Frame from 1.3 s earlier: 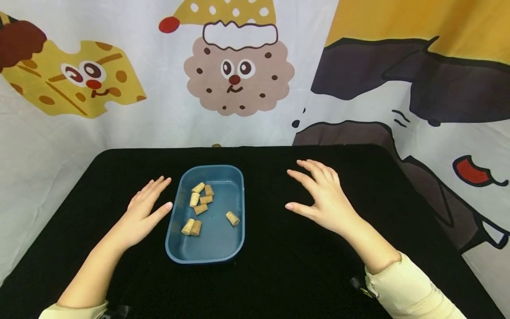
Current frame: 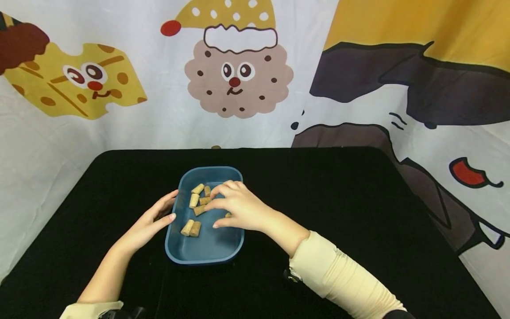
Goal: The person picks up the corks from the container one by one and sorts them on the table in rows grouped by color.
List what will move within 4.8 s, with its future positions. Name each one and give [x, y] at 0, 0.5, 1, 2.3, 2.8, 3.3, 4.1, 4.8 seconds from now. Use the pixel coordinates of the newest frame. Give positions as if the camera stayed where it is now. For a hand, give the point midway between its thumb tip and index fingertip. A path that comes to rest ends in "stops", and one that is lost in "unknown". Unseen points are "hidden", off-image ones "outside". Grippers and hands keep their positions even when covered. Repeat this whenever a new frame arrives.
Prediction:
brown cork: [195, 229] [195, 229] [195, 229] [196, 218] [210, 202] [231, 190] [267, 182] [274, 187]
right hand: [210, 219] [199, 226] [198, 228] [203, 219] [215, 206] [237, 196] [271, 189] [278, 194]

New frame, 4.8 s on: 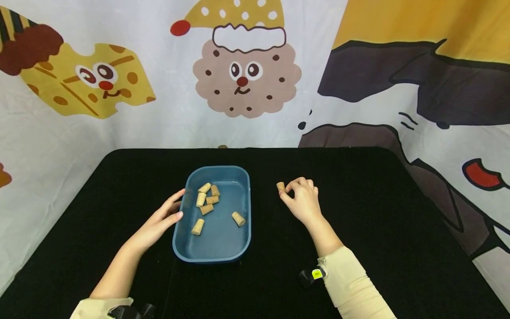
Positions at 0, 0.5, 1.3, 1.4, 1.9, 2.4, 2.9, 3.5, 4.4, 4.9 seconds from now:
right hand: [285, 193] [284, 197] [276, 187] [273, 187] [244, 200] [217, 214] [205, 221] [200, 225] [208, 211] [208, 210]

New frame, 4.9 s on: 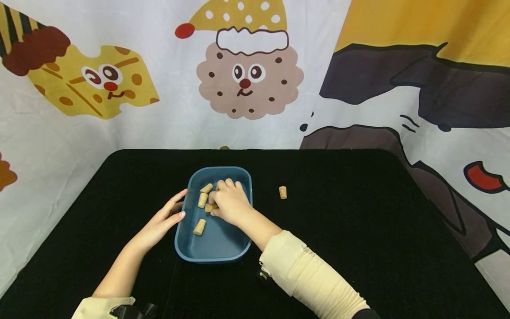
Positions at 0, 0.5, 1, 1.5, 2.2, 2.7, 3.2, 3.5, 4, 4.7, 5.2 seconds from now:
brown cork: [210, 207] [220, 195] [247, 187] [275, 182] [295, 185] [297, 189] stops
right hand: [210, 211] [220, 200] [248, 190] [275, 186] [297, 188] [299, 193] [299, 196] [299, 196] [300, 193] [283, 183] [239, 194]

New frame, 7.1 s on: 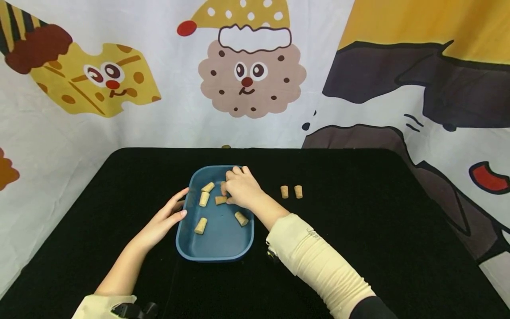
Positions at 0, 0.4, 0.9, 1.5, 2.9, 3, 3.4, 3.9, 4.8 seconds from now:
brown cork: [221, 200] [218, 200] [219, 193] [233, 183] [304, 177] [306, 179] [312, 185] [314, 190] [313, 192]
right hand: [226, 201] [223, 201] [224, 197] [238, 188] [309, 184] [311, 185] [316, 191] [317, 197] [318, 196]

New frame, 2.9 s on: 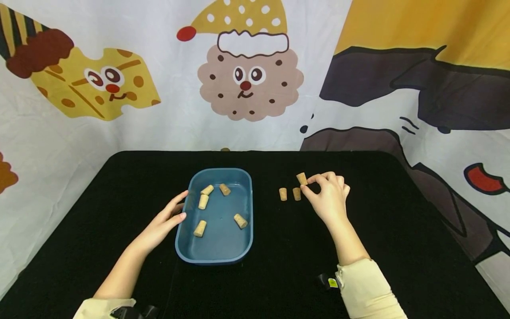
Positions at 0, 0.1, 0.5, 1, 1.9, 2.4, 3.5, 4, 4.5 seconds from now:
brown cork: [302, 179] [304, 181] [310, 187] [312, 192] [311, 194] hidden [311, 195] stops
right hand: [307, 186] [309, 187] [314, 193] [316, 199] [316, 198] [310, 187] [244, 183] [230, 184] [225, 187]

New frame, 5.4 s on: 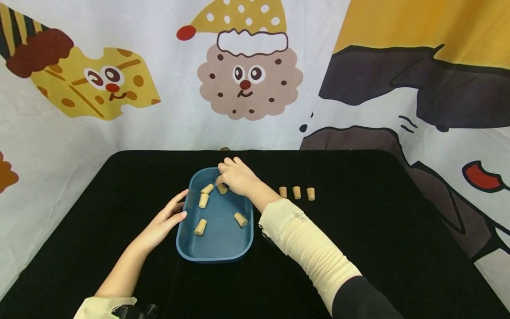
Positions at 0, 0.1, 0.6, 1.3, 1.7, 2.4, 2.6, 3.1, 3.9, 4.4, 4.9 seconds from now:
brown cork: [222, 189] [222, 189] [221, 190] [222, 193] [217, 190] [227, 178] [242, 175] [285, 173] [321, 178] [325, 186] [325, 191]
right hand: [221, 184] [221, 184] [221, 190] [224, 194] [220, 191] [231, 182] [245, 180] [289, 180] [324, 184] [329, 191] [328, 197]

